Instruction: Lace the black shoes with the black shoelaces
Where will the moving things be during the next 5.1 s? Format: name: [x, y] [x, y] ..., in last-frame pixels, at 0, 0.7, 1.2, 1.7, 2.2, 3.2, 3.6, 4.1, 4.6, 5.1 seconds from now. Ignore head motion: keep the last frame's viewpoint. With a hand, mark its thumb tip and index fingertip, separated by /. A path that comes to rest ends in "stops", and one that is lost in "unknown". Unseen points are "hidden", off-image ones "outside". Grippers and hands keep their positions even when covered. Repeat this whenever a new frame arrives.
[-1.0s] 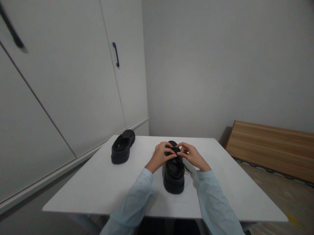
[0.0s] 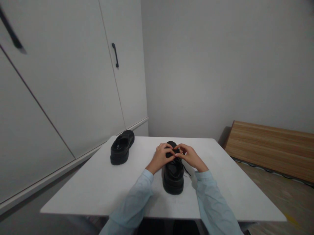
left hand: [175, 156]/[175, 155] [167, 144]/[166, 147] [162, 140]/[162, 143] [168, 147]/[166, 151] [167, 148]/[167, 153] [170, 148]/[168, 149] [167, 148]/[166, 149] [166, 148]/[165, 150] [168, 148]/[167, 147] [172, 150]/[171, 150]
right hand: [174, 154]/[175, 150] [175, 158]/[175, 147] [175, 158]/[175, 147] [175, 159]/[175, 148] [175, 155]/[175, 148] [177, 148]/[178, 149] [180, 148]/[181, 149] [180, 150]/[182, 151] [179, 149]/[180, 150] [176, 149]/[177, 150]

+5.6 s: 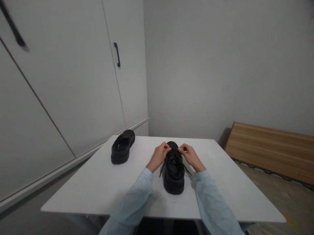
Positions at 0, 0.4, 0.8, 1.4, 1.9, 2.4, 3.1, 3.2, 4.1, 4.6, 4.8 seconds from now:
left hand: [170, 149]/[169, 150] [172, 148]/[170, 148] [172, 150]/[172, 150] [167, 149]/[168, 151] [165, 150]/[165, 152] [166, 150]/[166, 152] [175, 154]/[173, 153] [174, 154]/[172, 154] [172, 150]/[168, 151] [175, 154]/[173, 154] [173, 152]/[172, 153]

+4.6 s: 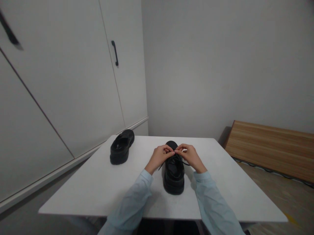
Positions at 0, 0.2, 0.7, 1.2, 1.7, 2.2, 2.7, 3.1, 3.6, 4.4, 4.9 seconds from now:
left hand: [174, 153]/[173, 153] [173, 152]/[172, 153] [168, 150]/[168, 152] [167, 152]/[163, 154] [166, 152]/[162, 154] [167, 152]/[163, 154] [168, 159]/[163, 162] [167, 159]/[165, 162] [171, 155]/[171, 157] [175, 157]/[174, 155] [175, 158]/[173, 154]
right hand: [175, 150]/[176, 151] [176, 150]/[178, 153] [179, 151]/[182, 153] [181, 153]/[184, 155] [181, 154]/[184, 156] [180, 154]/[184, 156] [179, 160]/[186, 160] [180, 165]/[185, 166] [176, 155]/[176, 156] [176, 152]/[174, 152] [176, 153]/[175, 152]

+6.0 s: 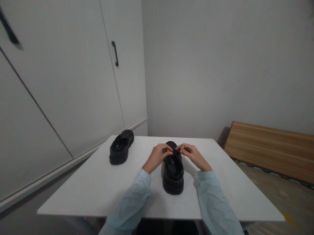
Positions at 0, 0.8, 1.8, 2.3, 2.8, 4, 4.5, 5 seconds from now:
left hand: [173, 153]/[173, 152] [163, 142]/[161, 148] [161, 138]/[161, 143] [157, 137]/[157, 142] [155, 138]/[153, 144] [170, 156]/[167, 157] [170, 154]/[167, 156] [171, 155]/[168, 152]
right hand: [180, 150]/[181, 154] [185, 149]/[189, 155] [188, 139]/[190, 148] [188, 141]/[191, 149] [187, 143]/[191, 151] [177, 160]/[181, 161] [180, 155]/[183, 162] [180, 158]/[174, 159]

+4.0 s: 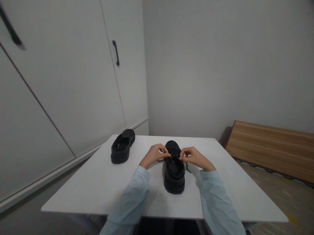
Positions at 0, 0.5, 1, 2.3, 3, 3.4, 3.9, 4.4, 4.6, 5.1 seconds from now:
left hand: [171, 156]/[169, 156] [171, 153]/[168, 155] [172, 154]/[169, 151] [166, 151]/[170, 151] [171, 149]/[172, 149] [172, 150]/[171, 149] [174, 151]/[175, 152] stops
right hand: [178, 159]/[182, 160] [181, 155]/[185, 162] [182, 157]/[176, 158] [176, 151]/[173, 152] [175, 152]/[172, 152] [176, 153]/[172, 153] [176, 153]/[172, 152] [175, 154]/[173, 152] [176, 154]/[174, 152] [177, 152]/[175, 152]

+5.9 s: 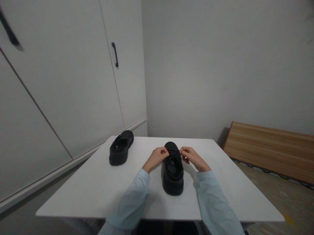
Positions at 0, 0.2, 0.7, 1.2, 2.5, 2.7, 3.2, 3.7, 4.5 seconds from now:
left hand: [168, 154]/[168, 156] [170, 152]/[169, 155] [172, 154]/[169, 156] [169, 155]/[167, 158] [165, 147]/[165, 150] [162, 149]/[163, 151] [160, 152]/[161, 154] stops
right hand: [180, 153]/[180, 155] [177, 152]/[179, 156] [176, 152]/[181, 158] [178, 154]/[183, 159] [179, 152]/[180, 155] [181, 144]/[181, 146] [167, 171]/[168, 168] [169, 180]/[168, 178] [175, 175]/[175, 173]

